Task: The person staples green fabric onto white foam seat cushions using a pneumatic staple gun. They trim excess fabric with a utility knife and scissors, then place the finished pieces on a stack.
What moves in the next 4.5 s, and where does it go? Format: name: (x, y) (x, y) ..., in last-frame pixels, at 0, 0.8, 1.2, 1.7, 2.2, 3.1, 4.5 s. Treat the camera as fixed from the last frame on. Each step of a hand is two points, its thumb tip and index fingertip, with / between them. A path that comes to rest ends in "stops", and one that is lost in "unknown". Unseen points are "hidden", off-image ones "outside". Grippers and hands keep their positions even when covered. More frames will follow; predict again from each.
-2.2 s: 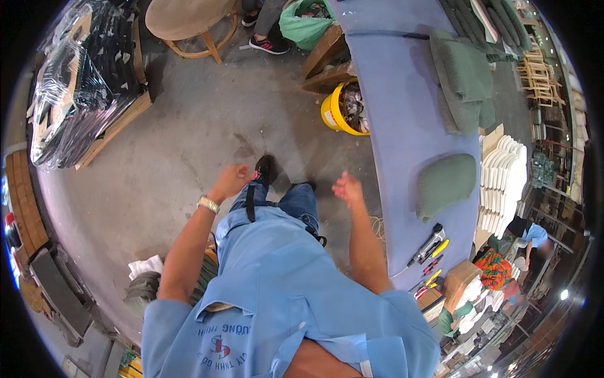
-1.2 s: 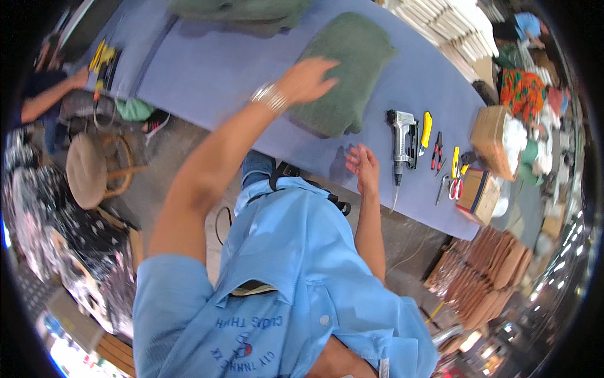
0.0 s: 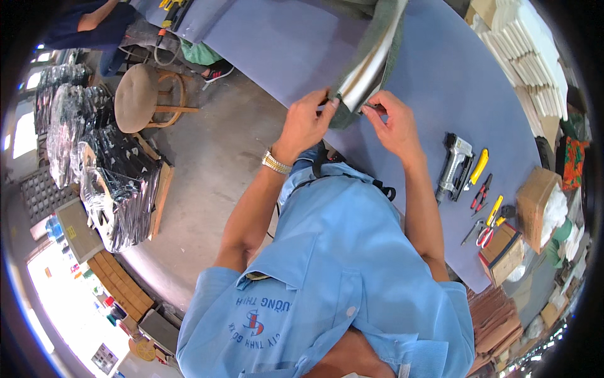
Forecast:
green fabric-covered foam cushion: (372, 59) (409, 72) (400, 67) (407, 70) (407, 68) (407, 72) (398, 73)
large yellow utility knife: (479, 167) (479, 167) (506, 169) (434, 110) (420, 106) (424, 104) (410, 110)
left hand: (335, 102)/(330, 88) (373, 123)/(366, 117) (366, 115)/(355, 112) (373, 118)/(362, 116) (372, 118)/(361, 115) (372, 122)/(361, 121) (363, 118)/(354, 119)
right hand: (364, 108)/(368, 103) (476, 175)/(484, 177) (496, 164)/(501, 166) (413, 94)/(418, 99) (400, 92)/(399, 102) (409, 93)/(404, 99) (395, 99)/(393, 105)

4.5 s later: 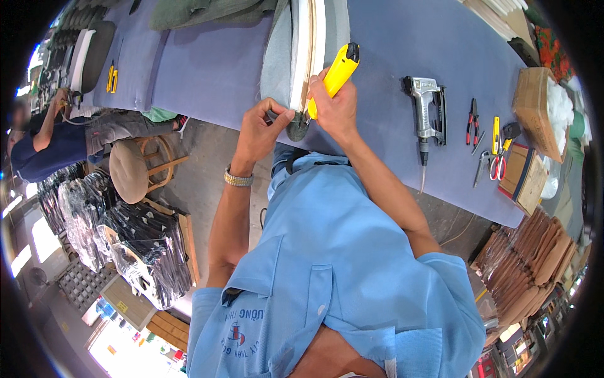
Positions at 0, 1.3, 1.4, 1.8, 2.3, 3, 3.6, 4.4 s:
left hand: (293, 113)/(286, 118) (292, 113)/(283, 118) (291, 112)/(281, 118) (292, 120)/(292, 112) (289, 124)/(288, 117) (289, 120)/(285, 118) (294, 124)/(292, 118) (294, 119)/(293, 114)
right hand: (312, 79)/(314, 85) (316, 70)/(314, 78) (314, 69)/(312, 77) (307, 71)/(308, 78) (307, 74)/(308, 83) (314, 79)/(311, 92) (318, 80)/(314, 89) (323, 73)/(319, 81)

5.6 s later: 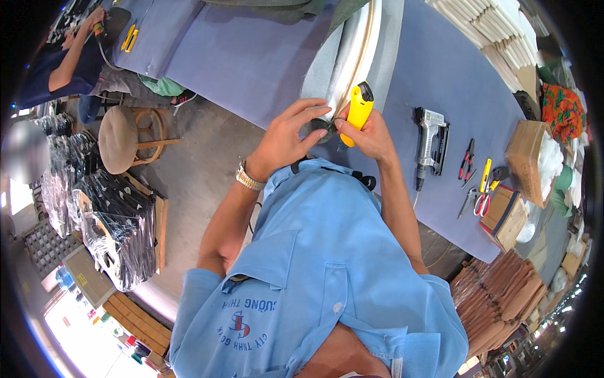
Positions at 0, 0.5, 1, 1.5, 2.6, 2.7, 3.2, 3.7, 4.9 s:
green fabric-covered foam cushion: (357, 55) (339, 52) (332, 46) (323, 40) (331, 48) (335, 47) (347, 50) (350, 49) (326, 54)
large yellow utility knife: (356, 114) (380, 113) (441, 156) stops
scissors with red and white handles: (484, 199) (484, 199) (484, 199) (477, 205) (338, 142) (340, 144) (342, 149) (343, 149) (469, 171)
left hand: (323, 134)/(330, 109) (308, 136)/(279, 103) (287, 127)/(263, 106) (278, 137)/(264, 129) (314, 128)/(285, 90) (317, 130)/(294, 85) (328, 135)/(305, 100) (329, 134)/(308, 101) (274, 108)/(270, 74)
right hand: (335, 124)/(339, 121) (364, 119)/(365, 119) (463, 170)/(463, 174) (470, 213)/(476, 210) (338, 163)/(358, 146) (339, 163)/(360, 147) (337, 158)/(361, 147) (336, 158)/(359, 154) (467, 174)/(470, 178)

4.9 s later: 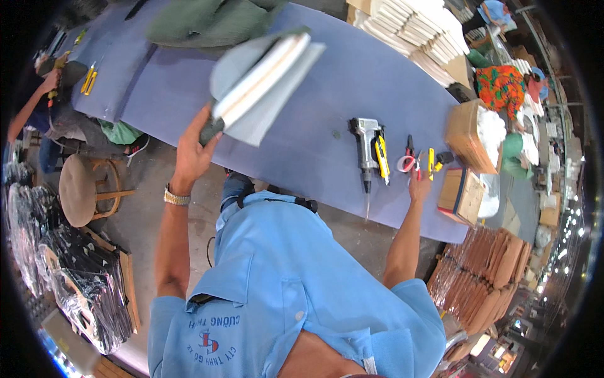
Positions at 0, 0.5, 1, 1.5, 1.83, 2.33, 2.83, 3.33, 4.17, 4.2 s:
green fabric-covered foam cushion: (262, 83) (245, 114) (249, 113) (249, 113) (249, 113) (249, 113) (254, 111) (275, 63) stops
left hand: (222, 138)/(216, 107) (202, 178)/(187, 155) (187, 214)/(183, 209) (181, 254)/(179, 251) (189, 240)/(188, 238) (179, 126)/(181, 124) (178, 125)/(181, 131) (134, 100)/(156, 100) (199, 84)/(238, 61) (193, 85)/(235, 60)
right hand: (412, 168)/(417, 171) (331, 141)/(335, 138) (297, 242)/(296, 243) (224, 176)/(232, 168) (256, 222)/(258, 222) (332, 173)/(329, 173) (295, 75)/(308, 74) (378, 59)/(349, 64) (230, 101)/(232, 58) (225, 103)/(226, 59)

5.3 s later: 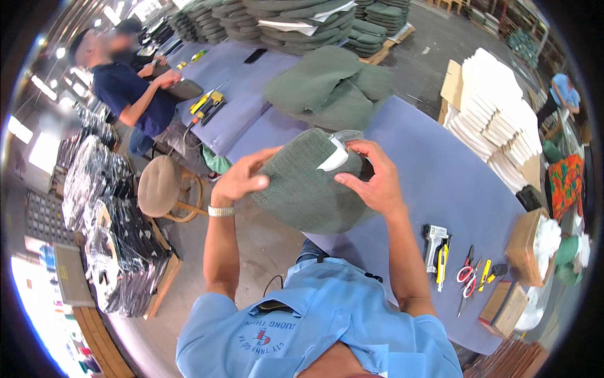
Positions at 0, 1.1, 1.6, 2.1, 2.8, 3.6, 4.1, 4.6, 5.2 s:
green fabric-covered foam cushion: (313, 181) (334, 174) (345, 177) (332, 184) (361, 166) (342, 241) (347, 234) (365, 229) (362, 231)
left hand: (269, 184)/(285, 154) (333, 153)/(311, 128) (339, 169)/(317, 136) (332, 169)/(317, 129) (329, 181)/(342, 187) (356, 208)/(352, 210) (390, 208)/(389, 197) (387, 218)/(386, 197) (395, 222)/(390, 201)
right hand: (339, 174)/(352, 148) (344, 143)/(343, 141) (348, 149)/(348, 154) (346, 152)/(350, 161) (405, 122)/(404, 134) (401, 213)/(398, 213) (388, 217)/(381, 222) (395, 230)/(389, 228) (425, 258)/(442, 243)

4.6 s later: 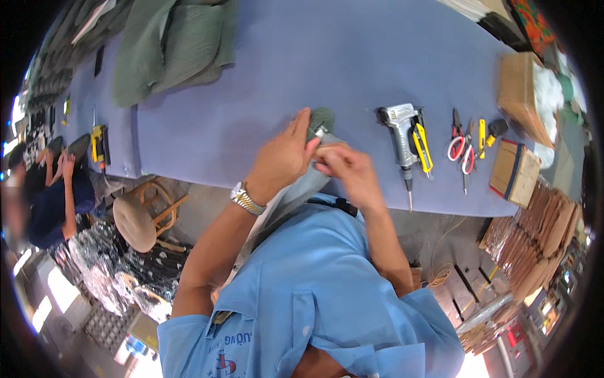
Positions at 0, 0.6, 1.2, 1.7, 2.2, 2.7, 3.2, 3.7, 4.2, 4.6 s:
green fabric-covered foam cushion: (293, 180) (300, 169) (307, 171) (296, 168) (292, 165) (291, 159) (305, 169) (307, 177) (296, 178) (287, 190)
silver pneumatic staple gun: (401, 135) (401, 121) (374, 164) (360, 166) (358, 171) (357, 176) (393, 170) (380, 185) stops
left hand: (316, 141)/(304, 110) (332, 138)/(313, 110) (318, 145)/(307, 113) (311, 155)/(305, 117) (310, 152)/(307, 118) (309, 149)/(307, 116) (320, 150)/(306, 115) (320, 159)/(296, 131) (236, 231)/(252, 231) (216, 231)/(232, 221)
right hand: (336, 148)/(328, 148) (401, 136)/(414, 114) (366, 181)/(367, 141) (355, 180)/(351, 144) (349, 181)/(347, 146) (342, 179)/(343, 145) (377, 181)/(389, 149) (395, 217)/(371, 195) (449, 368)/outside outside

